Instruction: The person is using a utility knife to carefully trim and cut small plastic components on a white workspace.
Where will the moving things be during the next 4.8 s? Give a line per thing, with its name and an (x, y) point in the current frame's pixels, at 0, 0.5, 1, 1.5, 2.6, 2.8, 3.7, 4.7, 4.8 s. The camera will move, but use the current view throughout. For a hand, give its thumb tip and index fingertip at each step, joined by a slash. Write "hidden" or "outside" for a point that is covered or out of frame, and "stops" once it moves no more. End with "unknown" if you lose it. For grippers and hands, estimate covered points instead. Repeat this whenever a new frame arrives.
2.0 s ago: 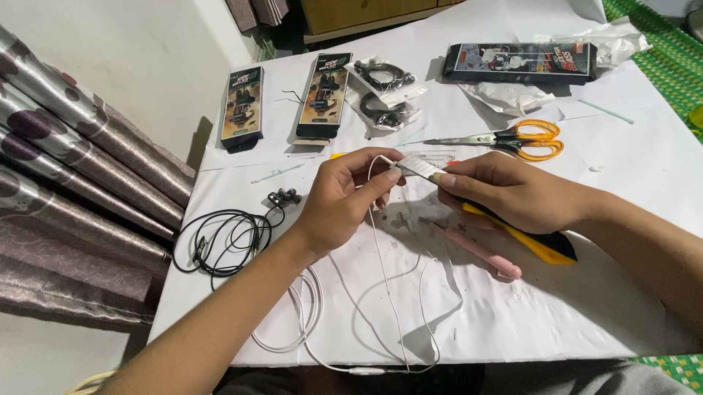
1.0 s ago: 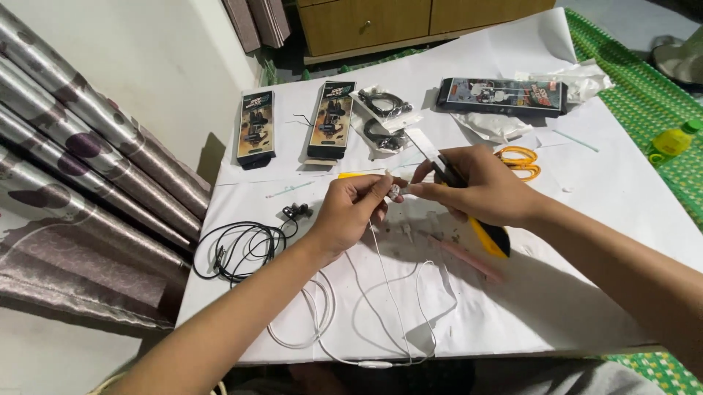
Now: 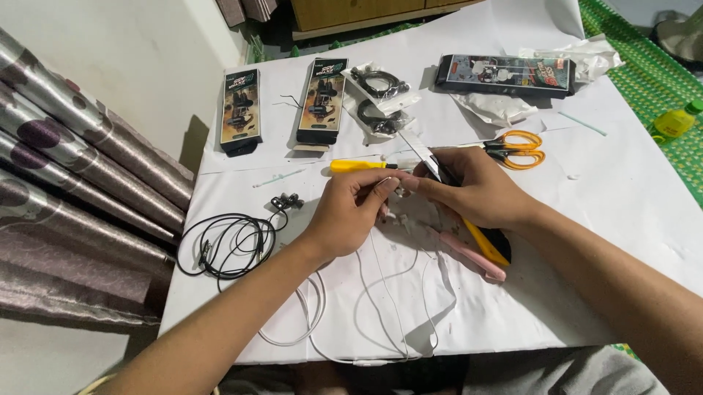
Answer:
yellow and black utility knife: (461, 206) (460, 208) (460, 208) (459, 209) (470, 211) (468, 212) (471, 222) (461, 241) (461, 241)
left hand: (393, 182)/(406, 179) (394, 182)/(412, 176) (392, 181)/(410, 177) (392, 182)/(410, 176) (397, 188)/(389, 172) (405, 193)/(397, 176) (398, 195)/(384, 181) (377, 184)/(372, 176) (377, 184)/(373, 173)
right hand: (408, 187)/(416, 191) (409, 190)/(415, 191) (408, 192)/(414, 194) (408, 195)/(412, 195) (433, 156)/(428, 184) (425, 160)/(425, 191) (430, 165)/(425, 198) (416, 188)/(410, 225) (416, 188)/(412, 226)

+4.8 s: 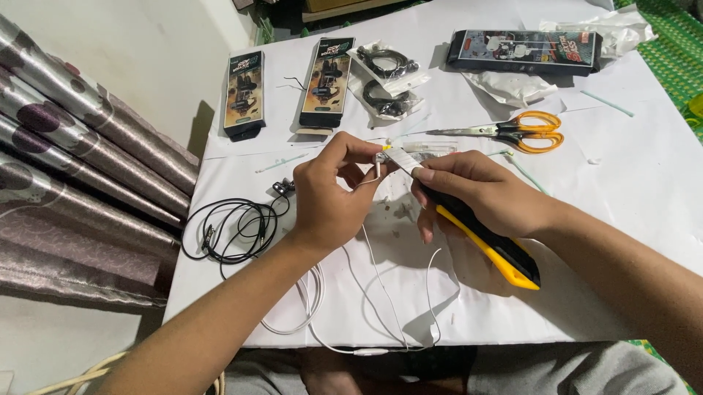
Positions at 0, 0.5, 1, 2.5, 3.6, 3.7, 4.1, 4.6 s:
yellow and black utility knife: (470, 224) (470, 221) (469, 216) (484, 211) (476, 209) stops
left hand: (382, 163)/(378, 151) (391, 161)/(387, 142) (394, 165)/(395, 142) (396, 171)/(404, 147) (417, 182)/(421, 156) (418, 183)/(422, 158) (415, 178)/(416, 156) (407, 179)/(404, 165)
right hand: (423, 168)/(419, 208) (425, 164)/(426, 205) (430, 161)/(427, 201) (429, 167)/(440, 207) (419, 175)/(423, 195) (420, 177)/(421, 194) (420, 178)/(417, 189) (421, 181)/(418, 188)

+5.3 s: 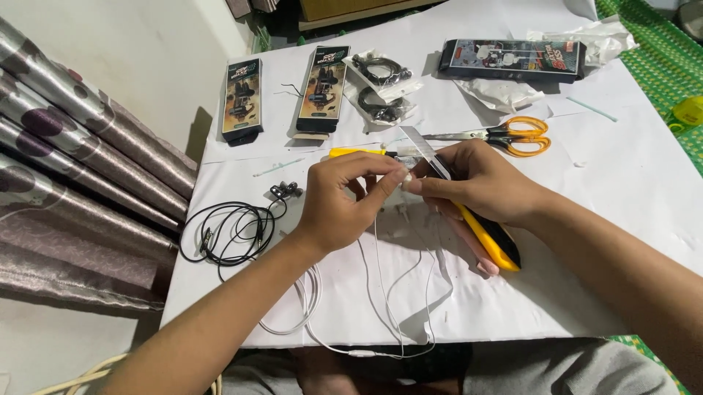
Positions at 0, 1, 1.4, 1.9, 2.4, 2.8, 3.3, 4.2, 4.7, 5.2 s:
yellow and black utility knife: (468, 211) (471, 212) (473, 209) (473, 210) (469, 209) (472, 205) (480, 199) (527, 184) (550, 232) (519, 187)
white wired earphones: (379, 272) (391, 276) (393, 275) (391, 274) (388, 275) (392, 275) (394, 271) (405, 302) (404, 309) (408, 267)
left hand: (403, 172)/(404, 169) (344, 249)/(344, 193) (355, 267)/(346, 208) (363, 271)/(349, 213) (373, 241)/(353, 198) (409, 151)/(394, 183) (391, 141)/(405, 167) (426, 186)/(425, 193) (440, 202)/(435, 212) (427, 159)/(426, 163)
right hand: (414, 192)/(412, 192) (417, 186)/(416, 192) (418, 184)/(421, 192) (417, 187)/(416, 188) (414, 187)/(413, 190) (421, 184)/(417, 180) (433, 143)/(430, 162) (506, 185)/(499, 160) (512, 183)/(487, 164) (444, 145)/(446, 152)

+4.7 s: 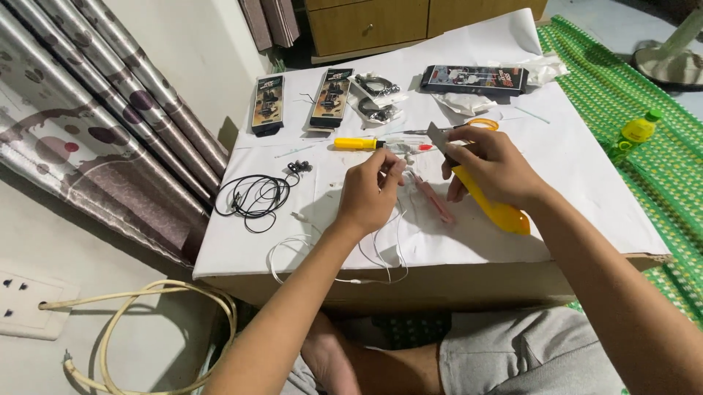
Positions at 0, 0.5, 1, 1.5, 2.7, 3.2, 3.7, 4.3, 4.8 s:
yellow and black utility knife: (481, 187) (463, 159) (452, 162) (452, 165) (459, 145) (456, 154) (456, 170) (452, 164) (450, 168)
white wired earphones: (376, 241) (383, 217) (378, 215) (374, 217) stops
left hand: (403, 160)/(401, 171) (398, 135)/(398, 140) (391, 133)/(397, 136) (398, 142)/(395, 138) (393, 142)/(389, 139) (392, 140)/(387, 136) (387, 136)/(389, 133) stops
right hand: (452, 149)/(440, 141) (411, 127)/(414, 135) (404, 138)/(407, 148) (407, 144)/(409, 149) (437, 93)/(412, 109) (420, 114)/(415, 119) (414, 144)/(402, 143) (412, 136)/(405, 137) (407, 140)/(403, 144)

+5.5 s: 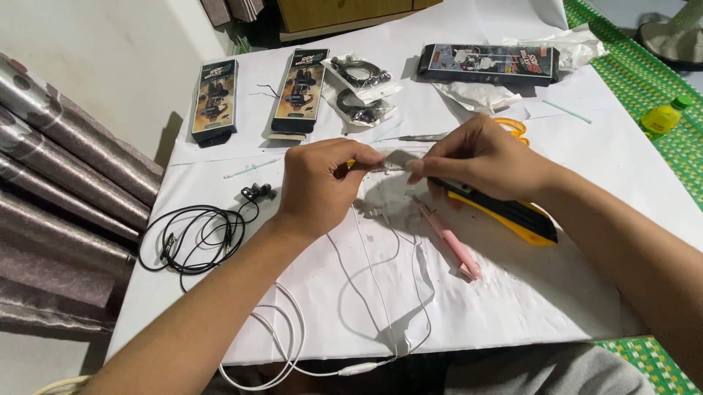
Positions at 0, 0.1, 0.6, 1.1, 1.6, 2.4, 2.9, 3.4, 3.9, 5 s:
yellow and black utility knife: (483, 202) (484, 196) (485, 204) (486, 204) (495, 201) (492, 208) (501, 202) (508, 198) (505, 198) (514, 194)
white wired earphones: (370, 274) (370, 275) (370, 275) (370, 274) (368, 277) (376, 279) (383, 279) (397, 365) (372, 320) (326, 258)
left hand: (368, 162)/(381, 156) (367, 161)/(381, 155) (372, 161)/(382, 165) (375, 162)/(385, 160) (378, 167)/(388, 166) (402, 185)/(407, 157) (414, 178)/(413, 164) (452, 291)/(459, 332) outside (407, 187)/(403, 161)
right hand: (418, 169)/(417, 185) (421, 159)/(421, 176) (423, 170)/(419, 186) (424, 171)/(420, 184) (421, 159)/(427, 168) (419, 171)/(418, 175) (425, 146)/(426, 166) (438, 143)/(419, 160) (453, 121)/(423, 156) (446, 145)/(439, 157)

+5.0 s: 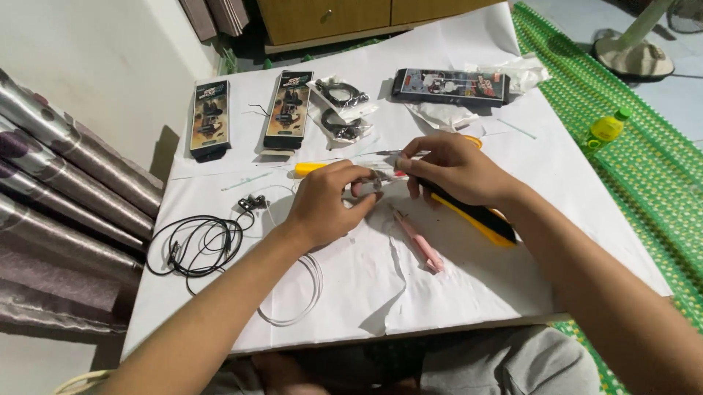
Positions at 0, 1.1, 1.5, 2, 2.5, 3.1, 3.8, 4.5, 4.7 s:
yellow and black utility knife: (461, 204) (445, 165) (438, 186) (436, 185) (438, 185) (439, 188) (438, 189) (443, 197) (453, 197)
right hand: (407, 164)/(402, 173) (420, 166)/(432, 152) (413, 197)/(419, 198) (413, 194)/(413, 186) (417, 193)/(406, 184) (422, 200)/(412, 190) (420, 202)/(411, 192) (442, 200)/(409, 177) (446, 186)/(416, 175)

